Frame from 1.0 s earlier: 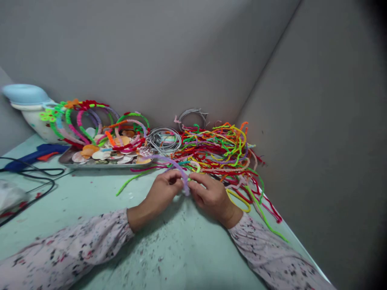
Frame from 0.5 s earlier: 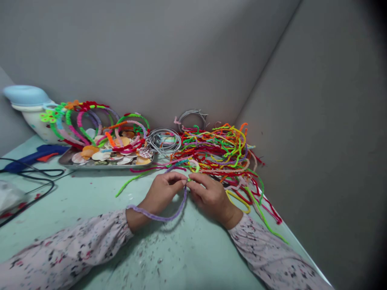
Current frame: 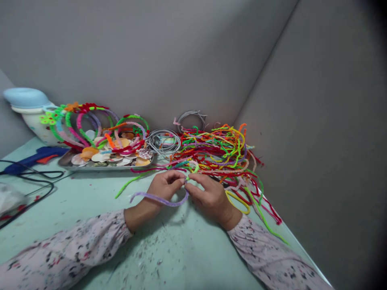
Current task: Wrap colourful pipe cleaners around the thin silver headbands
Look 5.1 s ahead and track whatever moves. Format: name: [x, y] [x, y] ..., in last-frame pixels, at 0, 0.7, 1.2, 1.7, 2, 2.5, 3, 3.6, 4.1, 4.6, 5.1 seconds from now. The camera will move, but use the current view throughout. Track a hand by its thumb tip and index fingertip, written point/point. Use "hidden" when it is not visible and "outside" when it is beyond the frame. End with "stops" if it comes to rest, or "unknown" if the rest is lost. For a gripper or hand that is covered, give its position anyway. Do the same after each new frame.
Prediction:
purple pipe cleaner: [161, 201] [159, 191] [159, 181] [157, 187] [157, 185] [157, 187] [158, 175] [159, 176] [160, 180] [161, 175] [164, 165]
right hand: [193, 189]/[185, 187] [193, 189]/[186, 187] [193, 189]/[186, 185] [193, 189]/[186, 184] [192, 190]/[185, 185] [192, 190]/[185, 185] [192, 190]/[185, 186] [193, 189]/[186, 185] [193, 188]/[188, 184] [196, 185]/[191, 181] [196, 185]/[192, 182]

